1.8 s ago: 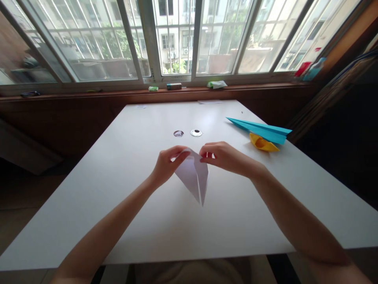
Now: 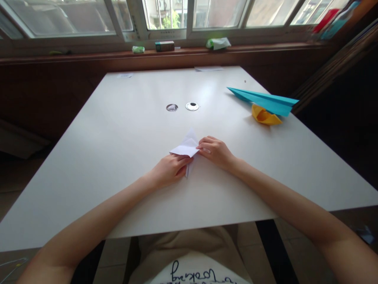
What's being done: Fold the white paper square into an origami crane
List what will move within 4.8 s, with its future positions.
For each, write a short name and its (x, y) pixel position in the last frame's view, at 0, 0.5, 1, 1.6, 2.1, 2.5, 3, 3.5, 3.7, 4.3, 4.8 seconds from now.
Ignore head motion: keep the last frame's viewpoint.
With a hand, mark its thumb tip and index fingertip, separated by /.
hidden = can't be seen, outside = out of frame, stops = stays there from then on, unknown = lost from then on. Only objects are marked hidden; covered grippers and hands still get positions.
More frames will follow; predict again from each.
folded white origami paper: (187, 150) (190, 153) (191, 150) (191, 148) (192, 152) (192, 156) (195, 157) (194, 158) stops
left hand: (185, 167)/(193, 161) (188, 171)/(195, 167) (190, 169)/(196, 165) (192, 170)/(197, 161) (196, 179)/(197, 171) (197, 180)/(197, 171) (197, 182)/(199, 173) (197, 182)/(199, 173) (197, 182)/(199, 173) (197, 182)/(199, 173) (198, 185)/(200, 177)
right hand: (197, 149)/(198, 153) (196, 144)/(201, 151) (197, 142)/(200, 147) (197, 142)/(202, 150) (197, 144)/(199, 150) (196, 144)/(195, 148) (198, 141)/(196, 143) (199, 144)/(195, 145) (198, 144)/(196, 145) (199, 143)/(200, 144) (200, 138)/(201, 142)

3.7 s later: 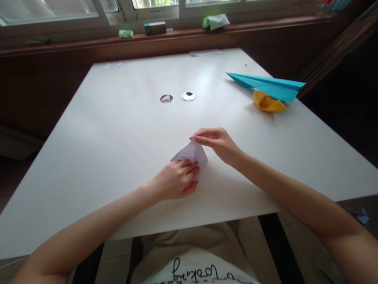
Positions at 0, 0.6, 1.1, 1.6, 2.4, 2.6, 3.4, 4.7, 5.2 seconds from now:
folded white origami paper: (192, 155) (192, 155) (194, 157) (194, 158) (190, 181) (188, 187) (183, 199) (181, 161) (181, 159)
left hand: (196, 181)/(197, 171) (195, 181)/(198, 171) (197, 185)/(199, 175) (197, 182)/(200, 173) (197, 157)/(194, 157) (196, 156)/(193, 157) (190, 146)/(187, 153) (181, 158)/(178, 166) (181, 147)/(173, 154)
right hand: (195, 139)/(192, 141) (196, 138)/(198, 140) (197, 133)/(199, 137) (196, 139)/(199, 142) (192, 161)/(195, 164) (192, 160)/(196, 165) (191, 172)/(203, 177) (193, 152)/(192, 155) (189, 153)/(196, 157)

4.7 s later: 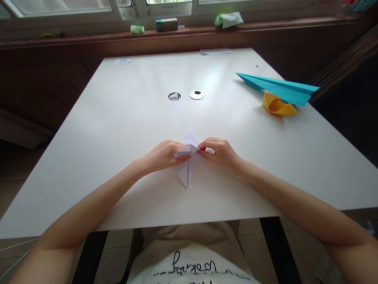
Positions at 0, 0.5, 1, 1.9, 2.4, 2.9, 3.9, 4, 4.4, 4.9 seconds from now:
folded white origami paper: (188, 158) (188, 156) (188, 158) (188, 152) (188, 159) (187, 160) (197, 131) (193, 136) (198, 152) (194, 165)
left hand: (188, 155)/(184, 162) (189, 144)/(181, 151) (188, 147)/(180, 154) (182, 147)/(182, 139) (180, 149)/(185, 150) (181, 150)/(184, 149) (187, 138)/(194, 137) (185, 135)/(192, 137) (186, 137)/(191, 146) (188, 144)/(192, 156)
right hand: (200, 150)/(198, 153) (196, 151)/(202, 155) (202, 152)/(200, 153) (200, 154)/(203, 157) (197, 160)/(202, 164) (198, 160)/(203, 164) (207, 143)/(215, 150) (198, 152)/(208, 155) (236, 134)/(227, 120) (240, 142)/(212, 146)

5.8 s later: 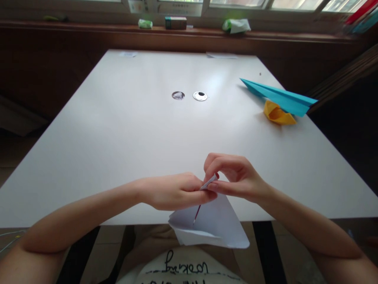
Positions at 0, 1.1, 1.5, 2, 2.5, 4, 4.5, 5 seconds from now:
folded white origami paper: (209, 221) (219, 228) (213, 220) (190, 156) (190, 175) (189, 210) (189, 212) (194, 213)
left hand: (217, 194)/(192, 200) (226, 190)/(203, 208) (221, 181)/(200, 202) (175, 121)/(175, 147) (161, 116)/(183, 122) (181, 131)/(200, 137) (183, 134)/(205, 141) (190, 137)/(210, 142)
right hand: (209, 187)/(210, 186) (230, 168)/(221, 176) (222, 171)/(220, 168) (205, 141)/(228, 143) (213, 151)/(217, 149) (207, 171)/(219, 185) (201, 176)/(195, 175) (196, 171)/(195, 172)

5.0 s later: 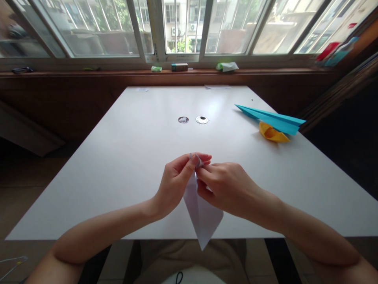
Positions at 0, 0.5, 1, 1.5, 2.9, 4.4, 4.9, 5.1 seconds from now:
folded white origami paper: (203, 207) (204, 208) (204, 206) (194, 190) (187, 190) (185, 202) (185, 203) (181, 208)
left hand: (197, 156)/(209, 159) (204, 166)/(210, 159) (200, 155)/(208, 157) (186, 141)/(196, 145) (197, 157)/(197, 153) (208, 175)/(206, 176) (206, 174)/(202, 176) (210, 180)/(204, 182)
right hand: (202, 180)/(201, 181) (204, 179)/(202, 182) (203, 179)/(199, 179) (199, 156)/(193, 154) (205, 150)/(202, 149) (215, 163)/(213, 166) (214, 162)/(214, 163) (216, 166)/(215, 169)

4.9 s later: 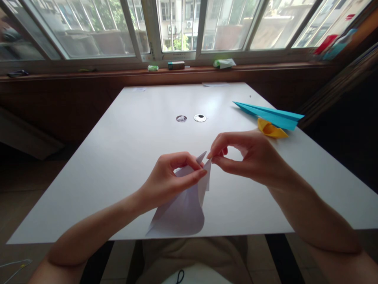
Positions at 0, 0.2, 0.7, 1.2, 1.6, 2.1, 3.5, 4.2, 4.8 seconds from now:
folded white origami paper: (185, 202) (182, 208) (184, 234) (184, 237) (180, 212) (178, 207) (182, 207) stops
left hand: (206, 172)/(202, 174) (210, 178)/(204, 180) (215, 203)/(210, 203) (217, 209)/(212, 208) (207, 177)/(203, 178) (202, 174)/(202, 174) (202, 172)/(201, 175) (204, 173)/(202, 175) (206, 172)/(202, 175)
right hand: (213, 160)/(213, 161) (216, 164)/(215, 166) (230, 195)/(227, 187) (246, 210)/(229, 192) (218, 157)/(217, 154) (208, 168)/(203, 162) (206, 165)/(206, 162) (214, 150)/(208, 159) (211, 153)/(212, 157)

